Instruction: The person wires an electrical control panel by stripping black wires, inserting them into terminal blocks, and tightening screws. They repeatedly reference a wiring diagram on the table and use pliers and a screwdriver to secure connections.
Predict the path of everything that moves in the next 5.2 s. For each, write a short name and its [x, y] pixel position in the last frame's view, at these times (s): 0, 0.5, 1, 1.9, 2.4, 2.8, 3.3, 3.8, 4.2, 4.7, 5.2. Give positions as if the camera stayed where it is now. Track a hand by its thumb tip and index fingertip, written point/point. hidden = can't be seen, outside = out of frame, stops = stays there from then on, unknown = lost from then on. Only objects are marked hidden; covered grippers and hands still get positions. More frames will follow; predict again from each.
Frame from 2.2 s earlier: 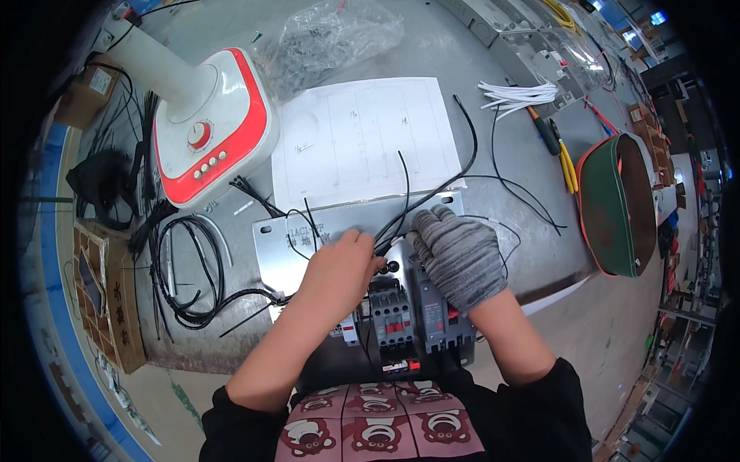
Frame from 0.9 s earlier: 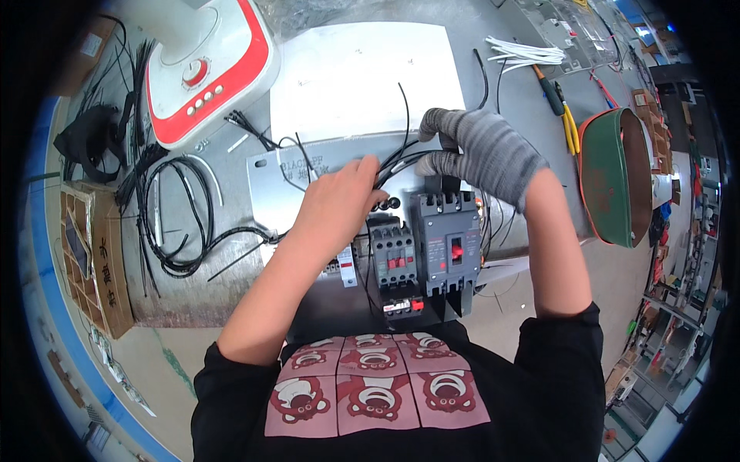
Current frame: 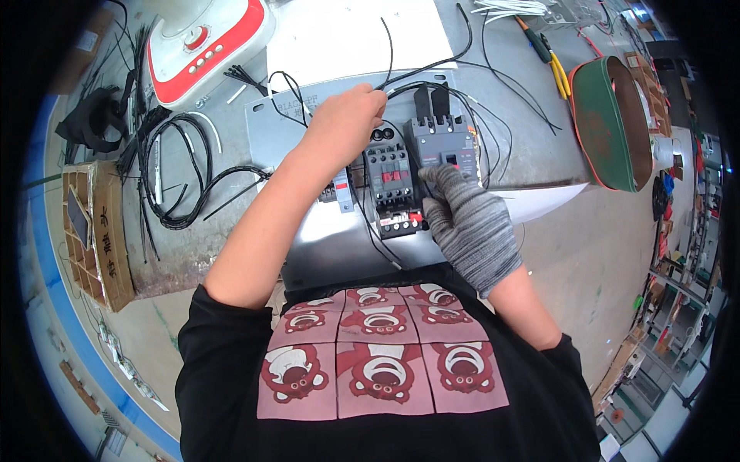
black wire with white sleeves: [407, 148] [408, 165] [417, 221] [414, 230] [413, 207] [417, 231] [430, 227] [427, 215] [429, 210] [432, 185] [434, 183]
black wire harness bundle: [266, 174] [257, 155] [248, 152] [253, 147] [258, 148] [247, 150] [269, 175] stops
left hand: [374, 120]/[370, 115] [385, 130]/[370, 113] [382, 122]/[367, 108] [382, 120]/[368, 107] [382, 117]/[369, 108] [374, 104]/[373, 100] [432, 248]/[424, 244] [418, 238]/[412, 243] [415, 245]/[410, 246] [405, 232]/[420, 200] [411, 221]/[419, 204]
right hand: [433, 197]/[427, 172] [428, 216]/[435, 197] [436, 281]/[437, 269] [463, 261]/[446, 256] [440, 206]/[432, 195] [451, 226]/[445, 218] [447, 223]/[442, 207] [457, 190]/[448, 171] [461, 187]/[450, 156] [491, 166]/[483, 140] [498, 166]/[492, 140]

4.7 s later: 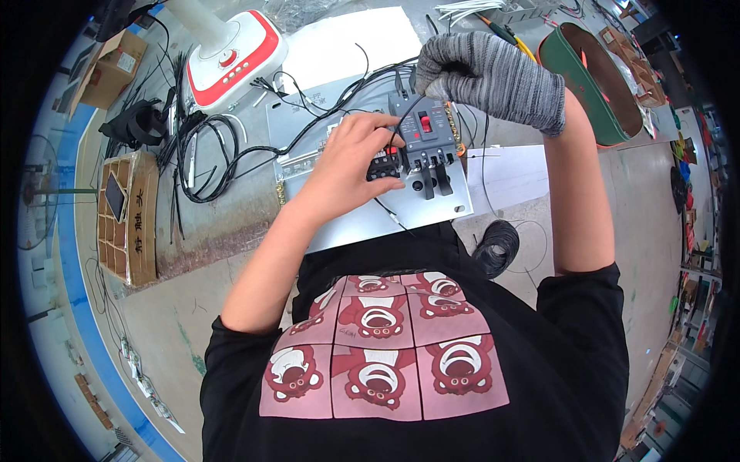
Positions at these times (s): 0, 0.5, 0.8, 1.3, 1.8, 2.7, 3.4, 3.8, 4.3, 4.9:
yellow-handled pliers: [523, 46] [523, 46] [523, 46] [523, 46] [523, 46] [523, 46] [540, 46] [549, 47] [585, 212] [473, 217]
black wire with white sleeves: [400, 122] [404, 124] [406, 125] [386, 157] [398, 183] [483, 212] [445, 191] [434, 179] [450, 155] [453, 165]
left hand: [393, 182]/[398, 145] [399, 174]/[401, 153] [400, 175]/[398, 167] [397, 175]/[401, 170] [378, 188]/[382, 161] [434, 211]/[437, 206] [426, 206]/[426, 203] [422, 189]/[424, 199] [435, 165]/[438, 180] [451, 177]/[442, 181]
right hand: [434, 89]/[424, 73] [442, 90]/[433, 74] [438, 94]/[429, 78] [408, 132]/[398, 121] [406, 151]/[395, 143] [574, 210]/[576, 200] [516, 47]/[520, 50] [551, 58]/[556, 57] [571, 242]/[577, 196] [469, 254]/[467, 218]

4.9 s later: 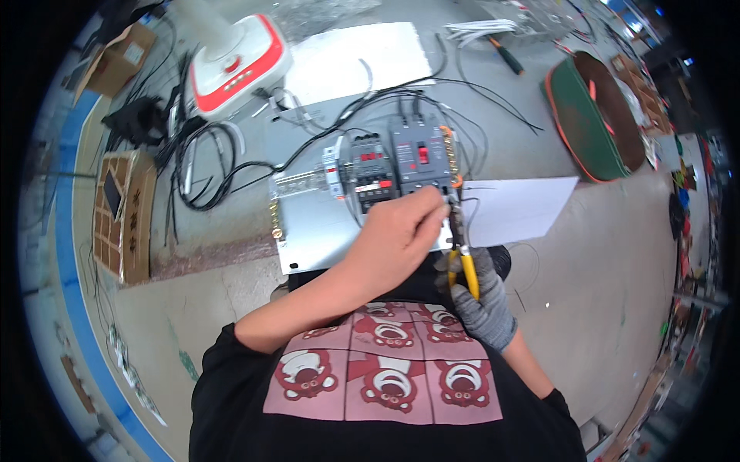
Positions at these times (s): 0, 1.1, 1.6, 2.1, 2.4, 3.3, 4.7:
yellow-handled pliers: [461, 254] [522, 142] stops
black wire with white sleeves: [446, 202] [291, 259] [227, 91] [271, 27] [285, 59] [253, 117] [381, 264]
left hand: [443, 214]/[433, 217] [177, 262]/[208, 272] unknown
right hand: [455, 288]/[456, 252] [465, 176]/[461, 145] [370, 132]/[360, 119] [330, 16]/[325, 1] [292, 57]/[283, 39] [343, 63]/[333, 58] [423, 231]/[428, 223]

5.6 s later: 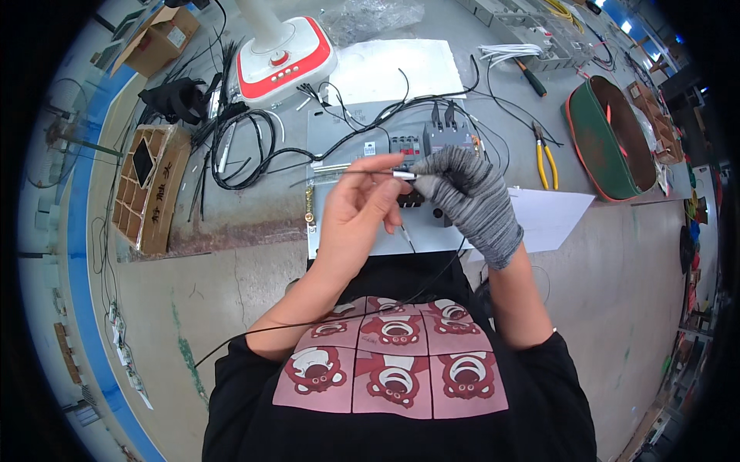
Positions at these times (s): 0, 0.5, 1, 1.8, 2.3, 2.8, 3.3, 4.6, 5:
black wire with white sleeves: [434, 280] [384, 184] [415, 170] [397, 153] [374, 137] [366, 118] [381, 155] [390, 194] [388, 190]
left hand: [394, 185]/[403, 180] [331, 191]/[338, 181] [356, 219]/[365, 205] [358, 144]/[366, 132] [365, 137]/[368, 129] [366, 133]/[377, 130] [380, 169]/[388, 171] [376, 229]/[391, 216] [391, 242]/[399, 232]
right hand: [421, 183]/[418, 171] [475, 189]/[474, 178] [417, 110]/[411, 107] [383, 123]/[379, 118] [380, 121]/[379, 118] [387, 93]/[384, 82] [390, 115]/[387, 112] [393, 137]/[390, 132] [391, 127]/[386, 121]

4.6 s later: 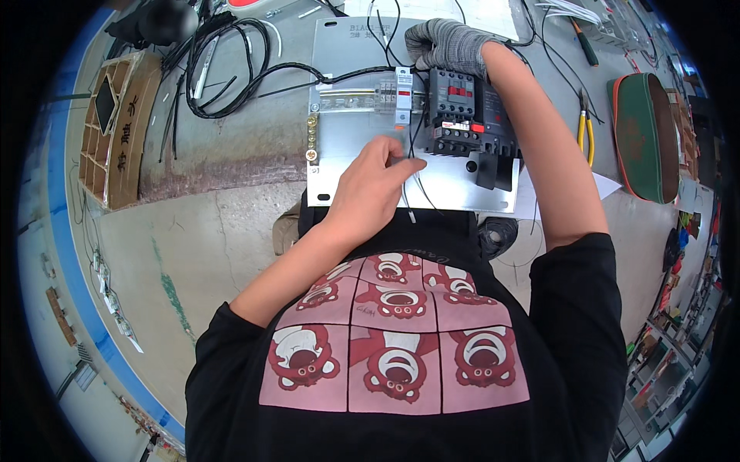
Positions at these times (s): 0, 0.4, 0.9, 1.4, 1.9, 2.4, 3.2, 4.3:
black wire with white sleeves: [415, 133] [414, 129] [415, 136] [413, 137] [414, 134] [417, 133] [410, 82] [438, 80]
left hand: [395, 176]/[416, 163] [413, 195]/[425, 184] [413, 185]/[420, 175] [404, 143]/[406, 145] [408, 155]/[405, 155] [416, 188]/[415, 180] [412, 69]/[421, 74] [405, 76]/[417, 82]
right hand: [423, 65]/[420, 57] [423, 52]/[417, 45] [420, 55]/[421, 48] [422, 53]/[420, 46] [419, 57]/[419, 47] [424, 46]/[413, 33] [413, 49]/[414, 33] [435, 64]/[434, 65]

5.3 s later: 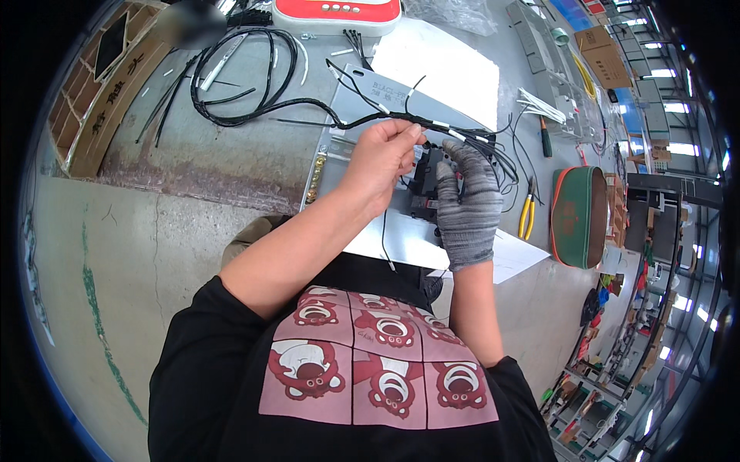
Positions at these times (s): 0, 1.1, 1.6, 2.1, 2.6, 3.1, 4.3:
black wire with white sleeves: [432, 143] [408, 174] [407, 173] [407, 178] [408, 176] [408, 178] [423, 131]
left hand: [420, 127]/[422, 136] [416, 122]/[419, 132] [416, 110]/[418, 117] [416, 117]/[418, 122] [416, 123]/[418, 128] [411, 120]/[416, 124] [417, 112]/[418, 120]
right hand: [440, 166]/[448, 147] [440, 114]/[442, 107] [454, 111]/[444, 99] [480, 125]/[466, 106] [448, 131]/[440, 113] [438, 119]/[426, 110] [424, 144]/[421, 140]

